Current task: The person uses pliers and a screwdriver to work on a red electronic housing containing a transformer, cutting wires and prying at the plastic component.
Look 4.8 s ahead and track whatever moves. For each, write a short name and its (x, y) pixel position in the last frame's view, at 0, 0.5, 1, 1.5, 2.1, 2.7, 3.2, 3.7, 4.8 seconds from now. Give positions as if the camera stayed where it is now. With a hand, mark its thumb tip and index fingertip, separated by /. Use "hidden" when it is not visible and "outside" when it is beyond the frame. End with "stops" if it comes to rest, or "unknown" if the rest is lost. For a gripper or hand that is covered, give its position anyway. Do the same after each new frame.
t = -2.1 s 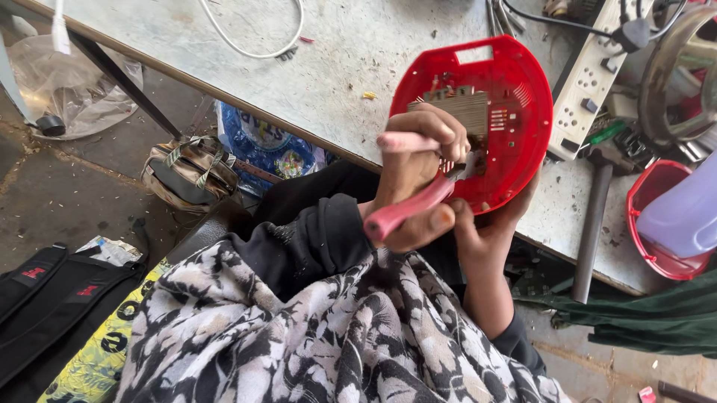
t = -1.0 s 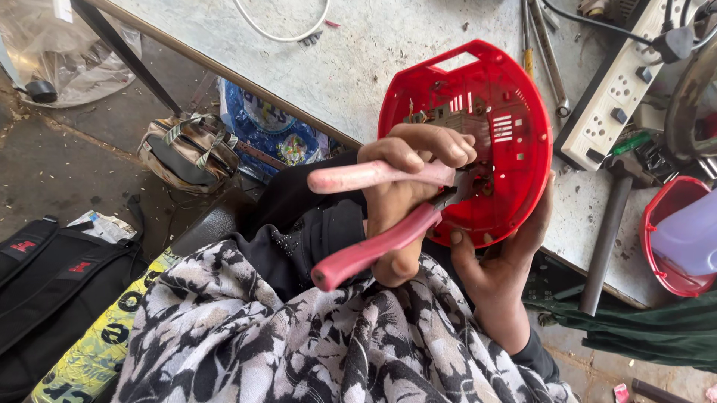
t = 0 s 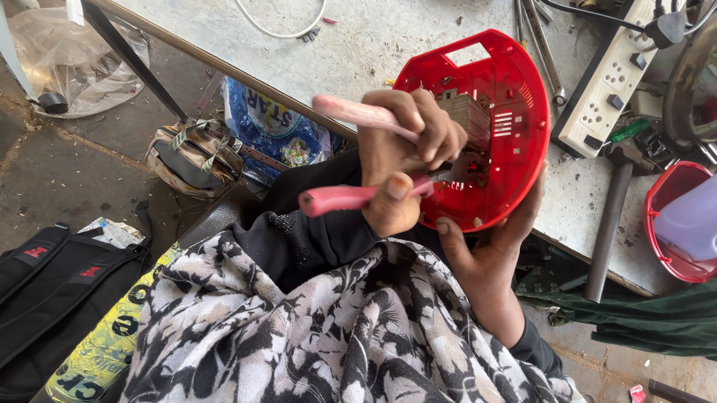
red plastic housing with transformer: (473, 130) (443, 124) (374, 115) (362, 105) (380, 103) (379, 97) (381, 101) (377, 97) (391, 96)
pink-handled pliers: (401, 159) (342, 108) (287, 99) (278, 86) (295, 71) (295, 50) (297, 52) (297, 43) (307, 33)
long screwdriver with green handle and yellow shaft: (522, 40) (522, 40) (522, 40) (577, 138) (449, 279) (452, 257) (450, 258) (452, 256) (470, 250)
left hand: (402, 184)/(414, 117) (283, 92)/(321, 70) (224, 62)/(271, 37) (219, 44)/(262, 26) (233, 24)/(282, 13) outside outside/(297, 1) outside outside
right hand: (440, 221)/(539, 177) (381, 225)/(467, 134) (403, 218)/(459, 141) (504, 185)/(535, 150) (453, 319)/(435, 296) (454, 290)/(431, 270) (453, 293)/(431, 271) (458, 290)/(433, 270) (472, 307)/(471, 270)

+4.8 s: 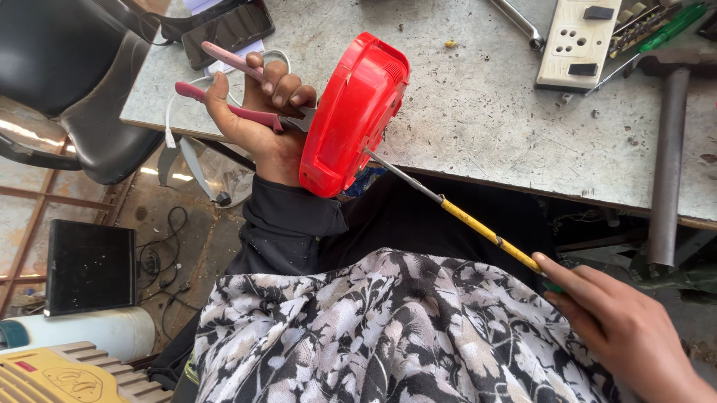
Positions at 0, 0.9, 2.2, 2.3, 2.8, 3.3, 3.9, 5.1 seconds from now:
red plastic housing with transformer: (353, 114) (374, 106) (385, 107) (387, 105) (395, 106) (414, 113) (428, 119) (438, 115)
pink-handled pliers: (260, 98) (281, 92) (290, 89) (292, 87) (297, 87) (311, 96) (326, 102) (348, 105)
long screwdriver with green handle and yellow shaft: (493, 237) (515, 235) (531, 248) (532, 230) (540, 234) (562, 240) (580, 260) (667, 256)
left hand: (212, 79)/(252, 69) (236, 71)/(273, 60) (243, 68)/(281, 57) (245, 69)/(284, 56) (253, 71)/(290, 58) (268, 77)/(304, 60) (278, 85)/(314, 66) (302, 83)/(339, 67)
right hand: (564, 314)/(554, 266) (570, 303)/(569, 271) (593, 301)/(568, 270) (591, 297)/(574, 248) (590, 298)/(581, 253) (611, 301)/(608, 256) (617, 317)/(618, 278) outside

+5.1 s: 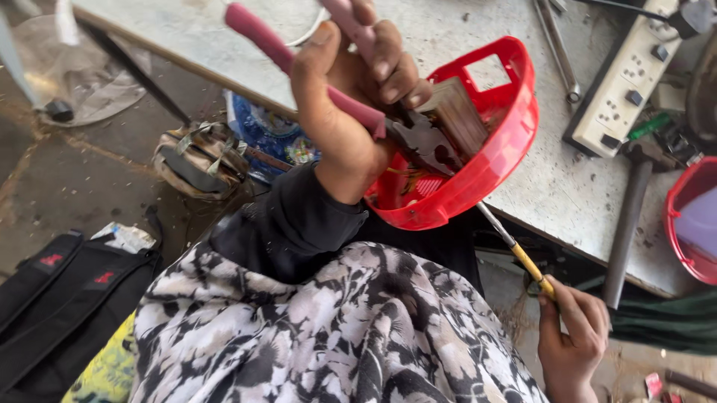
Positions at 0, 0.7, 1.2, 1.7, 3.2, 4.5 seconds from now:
red plastic housing with transformer: (459, 134) (410, 122) (382, 110) (367, 104) (380, 105) (399, 103)
pink-handled pliers: (364, 84) (307, 67) (277, 53) (265, 47) (277, 44) (299, 41)
long screwdriver with green handle and yellow shaft: (529, 266) (566, 271) (435, 261) (417, 258) (442, 251) (463, 250)
left hand: (319, 36)/(367, 35) (251, 15)/(303, 20) outside outside outside outside
right hand: (545, 296)/(553, 280) (519, 355)/(528, 303) (446, 318)/(441, 290) (442, 304)/(428, 283) (465, 304)/(460, 274) (479, 313)/(487, 279)

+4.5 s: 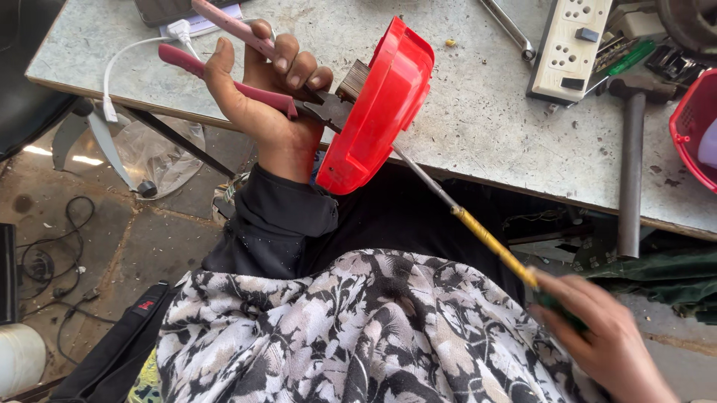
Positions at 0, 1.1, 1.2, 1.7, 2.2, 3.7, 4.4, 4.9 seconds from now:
red plastic housing with transformer: (374, 106) (378, 105) (380, 105) (387, 106) (440, 111) (446, 120) (384, 118) (390, 102)
pink-handled pliers: (269, 76) (276, 80) (278, 81) (287, 97) (313, 120) (319, 123) (294, 115) (306, 90)
long screwdriver with green handle and yellow shaft: (493, 244) (498, 237) (534, 226) (484, 80) (519, 92) stops
left hand: (218, 50)/(260, 39) (223, 54)/(263, 44) (223, 55)/(264, 45) (236, 74)/(268, 52) (292, 103)/(327, 69) (279, 122)/(311, 93) (234, 94)/(263, 74) (245, 61)/(276, 52)
right hand: (536, 317)/(537, 275) (541, 289)/(540, 255) (554, 274)/(558, 244) (502, 122)/(507, 98) (515, 156)/(517, 138) (492, 181)/(494, 161) (409, 150)/(411, 140) (422, 116)/(422, 105)

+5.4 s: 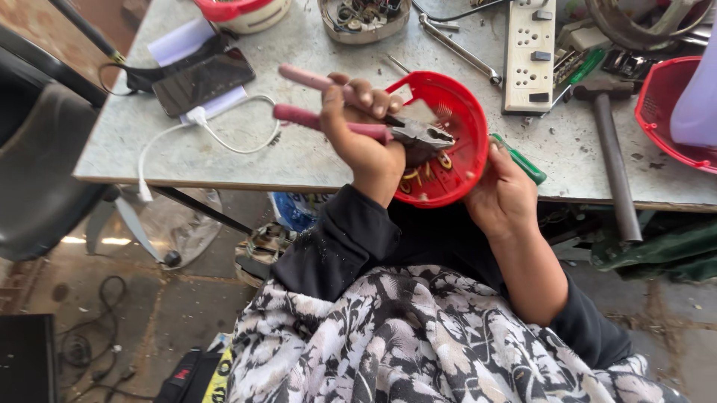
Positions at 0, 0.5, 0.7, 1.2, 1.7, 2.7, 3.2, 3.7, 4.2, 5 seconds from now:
red plastic housing with transformer: (435, 140) (417, 141) (417, 141) (417, 141) (417, 141) (417, 141) (417, 141) (417, 141) (316, 69) (227, 44)
pink-handled pliers: (367, 118) (344, 85) (363, 80) (441, 79) (397, 74) (344, 154) (305, 130) (273, 110) (213, 86) (149, 85)
small metal screw with nut: hidden hidden hidden (473, 120) (477, 131) (541, 209) hidden hidden hidden hidden
left hand: (331, 91)/(342, 80) (317, 60)/(319, 41) (338, 54)/(341, 29) (475, 85)/(459, 27) (382, 71)/outside (304, 151)/(304, 100) unknown
right hand: (492, 146)/(474, 132) (497, 125)/(494, 118) (499, 117)/(490, 105) (488, 121)/(471, 104) (494, 118)/(472, 105) (568, 207)/(540, 186) unknown

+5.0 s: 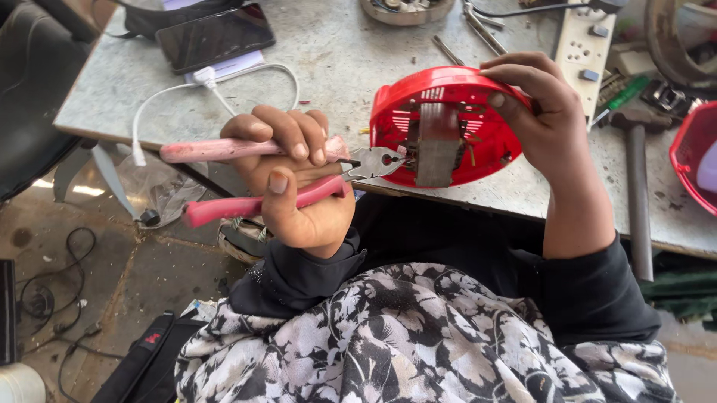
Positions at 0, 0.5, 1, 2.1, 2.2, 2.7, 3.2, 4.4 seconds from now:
red plastic housing with transformer: (450, 127) (477, 128) (532, 156) (332, 181) (328, 178) (305, 174) (328, 167) (333, 161)
pink-handled pliers: (303, 174) (342, 181) (386, 222) (347, 231) (344, 232) (346, 209) (367, 236) (389, 235)
left hand: (273, 173)/(263, 131) (317, 184)/(306, 140) (357, 242)/(342, 181) (381, 332)/(325, 187) (382, 331)/(328, 185) (382, 299)/(322, 169) (436, 335)/(339, 206) (470, 348)/(355, 221)
right hand: (481, 95)/(481, 74) (531, 144)/(544, 105) (564, 110)/(564, 61) (431, 103)/(427, 57) (430, 100)/(426, 54) (416, 102)/(416, 58) (431, 91)/(433, 50) (442, 101)/(451, 61)

